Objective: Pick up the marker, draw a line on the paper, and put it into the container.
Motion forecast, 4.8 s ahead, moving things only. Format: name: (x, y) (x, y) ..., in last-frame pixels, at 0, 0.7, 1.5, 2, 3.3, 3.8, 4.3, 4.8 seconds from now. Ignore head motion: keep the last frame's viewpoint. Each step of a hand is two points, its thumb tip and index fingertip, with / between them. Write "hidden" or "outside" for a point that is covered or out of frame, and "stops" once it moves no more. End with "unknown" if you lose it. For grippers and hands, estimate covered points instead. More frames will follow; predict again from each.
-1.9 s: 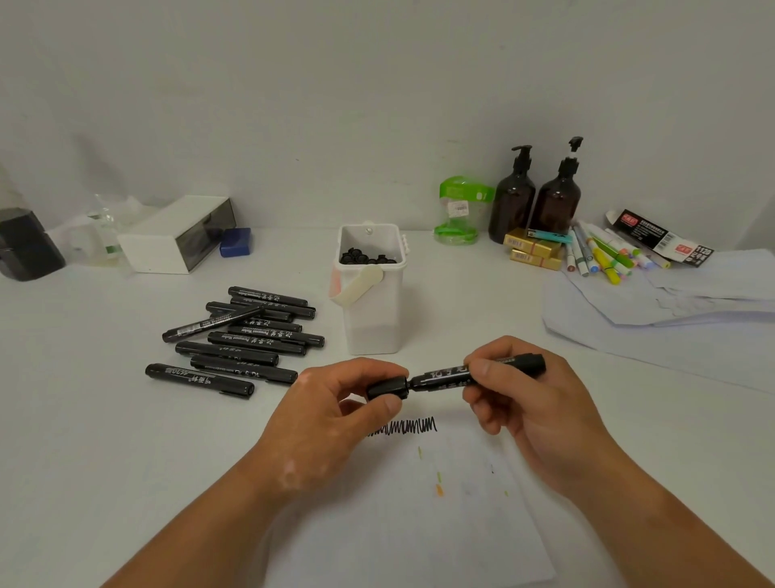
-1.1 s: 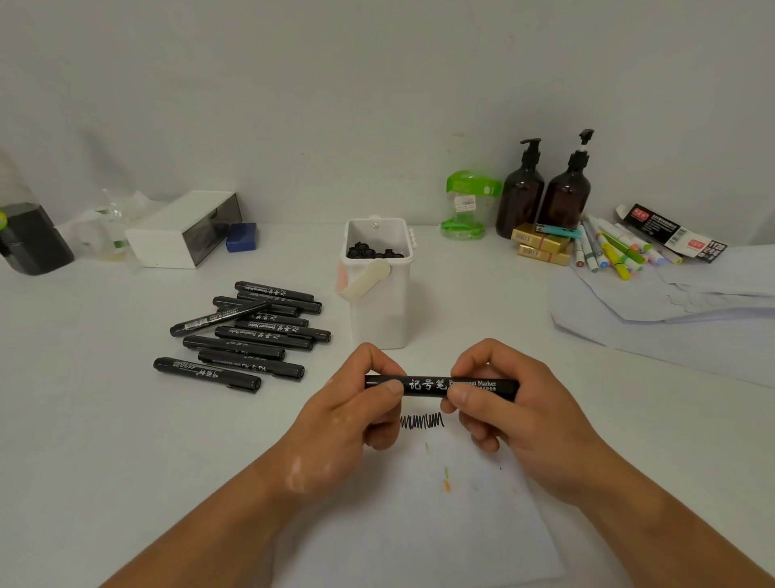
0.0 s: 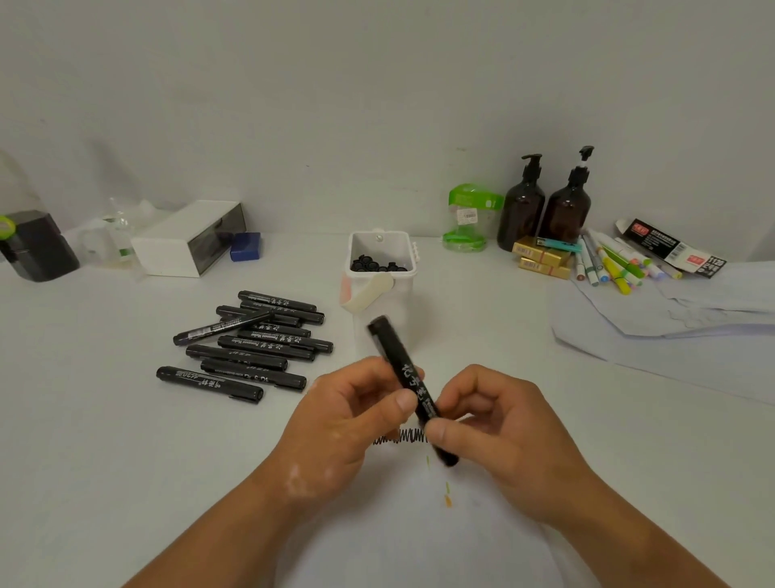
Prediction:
black permanent marker: (413, 390) (428, 412) (403, 195) (379, 255) hidden hidden hidden hidden
black permanent marker: (209, 383) (209, 383) (209, 383) (209, 383) (209, 383) (209, 383) (235, 399) (371, 392)
left hand: (413, 400)/(421, 381) (410, 412)/(426, 414) (360, 362)/(370, 367) (364, 361)/(372, 364) (363, 374)/(369, 376) (221, 389)/(245, 364) (243, 401)/(256, 386) (361, 369)/(368, 357)
right hand: (431, 432)/(441, 416) (458, 409)/(447, 392) (406, 163)/(403, 162) (388, 244)/(384, 256) (479, 404)/(465, 395) (456, 412)/(454, 405) stops

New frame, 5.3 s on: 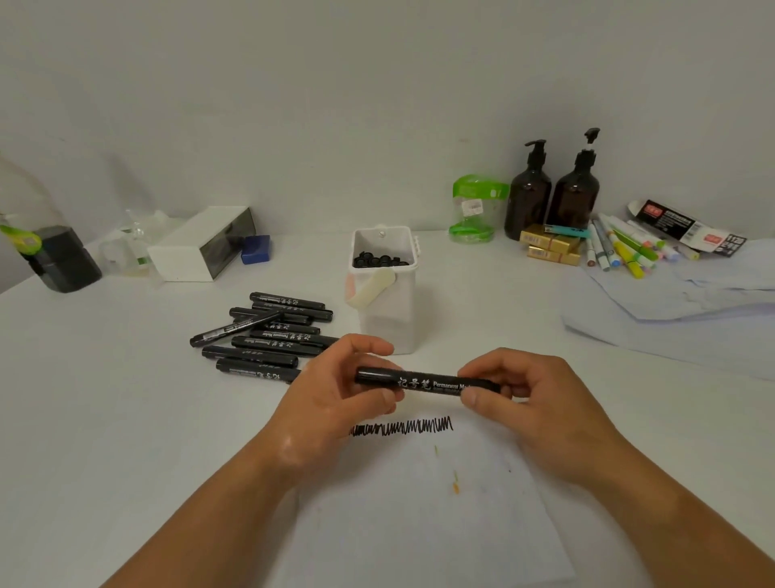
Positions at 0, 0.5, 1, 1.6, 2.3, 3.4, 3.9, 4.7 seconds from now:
black permanent marker: (429, 383) (440, 396) (450, 396) (456, 403) (507, 384) (504, 390) (521, 374) (498, 364)
left hand: (392, 397)/(393, 355) (429, 406)/(440, 396) (445, 409)/(428, 425) (454, 416)/(444, 428) (451, 472)/(433, 399) (449, 472)/(429, 400) (449, 474)/(428, 392) (411, 404)/(415, 372)
right hand: (458, 392)/(458, 378) (448, 398)/(442, 385) (432, 409)/(436, 398) (439, 409)/(446, 404) (468, 397)/(467, 396) (472, 404)/(471, 407) (485, 385)/(488, 393) (504, 352)/(508, 366)

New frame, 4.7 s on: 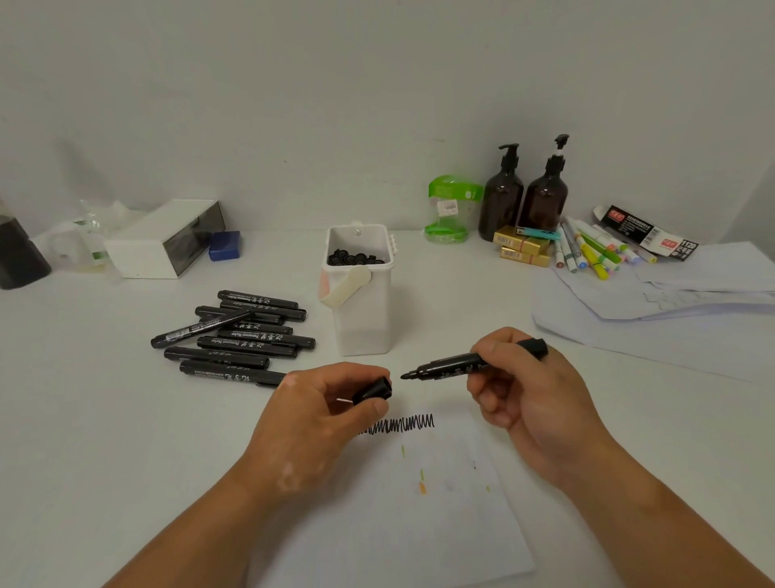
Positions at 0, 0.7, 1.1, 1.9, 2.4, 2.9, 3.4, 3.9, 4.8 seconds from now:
black permanent marker: (472, 363) (415, 387) (422, 386) (391, 372) (394, 387) (475, 339) (388, 152) (336, 233) hidden
left hand: (386, 404)/(391, 371) (377, 396)/(387, 380) (396, 399)/(379, 392) (388, 384)/(388, 363) (397, 396)/(411, 387) (363, 367)/(379, 375) (335, 347)/(343, 359) stops
right hand: (479, 350)/(483, 365) (433, 394)/(424, 386) (438, 388)/(434, 385) (416, 402)/(426, 393) (430, 380)/(419, 356) (522, 320)/(505, 320) (409, 121)/(395, 123) (342, 196)/(339, 208) (308, 222)/(351, 239)

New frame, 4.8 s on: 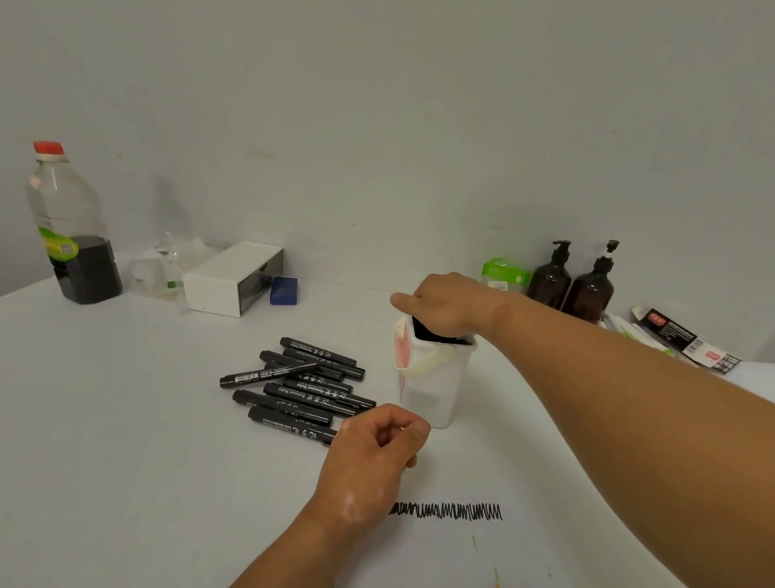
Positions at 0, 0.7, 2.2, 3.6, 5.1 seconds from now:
black permanent marker: (295, 426) (295, 426) (433, 443) (503, 480) (539, 481)
left hand: (424, 422)/(429, 433) (421, 427)/(430, 433) (443, 449)/(457, 443) (510, 498)/(495, 507) (499, 557)/(475, 484)
right hand: (395, 293)/(435, 316) (521, 409)/(516, 414) (522, 497)/(507, 476) (510, 497)/(502, 486) (522, 497)/(510, 481)

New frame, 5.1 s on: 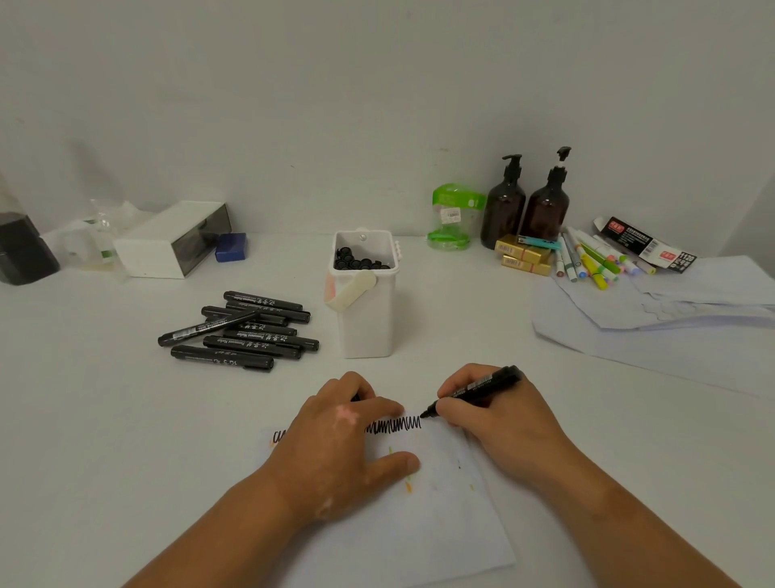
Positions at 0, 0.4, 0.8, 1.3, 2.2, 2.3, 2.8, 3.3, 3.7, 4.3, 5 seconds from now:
black permanent marker: (472, 392) (476, 393) (480, 391) (485, 388) (479, 364) (469, 367) (425, 388) (429, 390) (424, 387) (372, 379) (481, 337)
left hand: (421, 460)/(408, 402) (421, 460)/(408, 402) (421, 460)/(408, 401) (422, 460)/(409, 404) (382, 395)/(384, 368) (384, 399)/(386, 373) (383, 396)/(388, 392) (395, 394)/(385, 406) (395, 401)/(385, 398) (375, 375)/(388, 362) (358, 371)/(365, 369)
right hand: (443, 406)/(438, 394) (445, 406)/(444, 402) (450, 404)/(450, 403) (454, 402)/(458, 405) (485, 356)/(474, 366) (475, 359)/(466, 366) (442, 391)/(427, 378) (443, 392)/(435, 387) (437, 393)/(432, 386) (404, 410)/(401, 405) (524, 335)/(507, 325)

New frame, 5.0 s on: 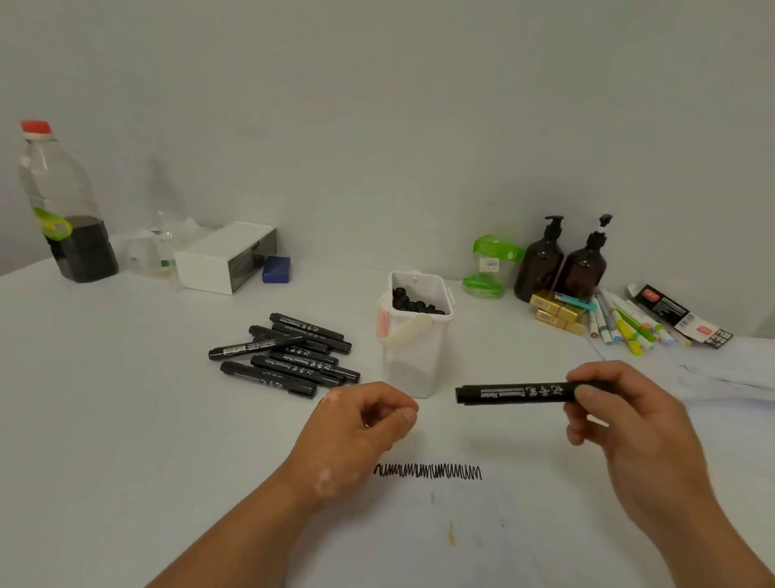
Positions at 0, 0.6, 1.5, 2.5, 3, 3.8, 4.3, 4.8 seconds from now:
black permanent marker: (533, 393) (452, 246) (401, 297) hidden hidden hidden hidden hidden
black permanent marker: (268, 378) (268, 378) (268, 378) (268, 378) (273, 378) (346, 372) (449, 428) (458, 440)
left hand: (411, 412)/(419, 410) (395, 395)/(400, 402) (401, 398)/(405, 407) (393, 406)/(397, 411) (306, 388)/(320, 374) (351, 382)/(355, 376) (431, 431)/(436, 410) (450, 451)/(460, 438)
right hand: (575, 397)/(563, 385) (456, 214)/(457, 220) (418, 278)/(428, 295) (494, 436)/(490, 427) (484, 449)/(485, 447) (482, 450)/(483, 446) (467, 466)/(465, 444) (475, 450)/(472, 430)

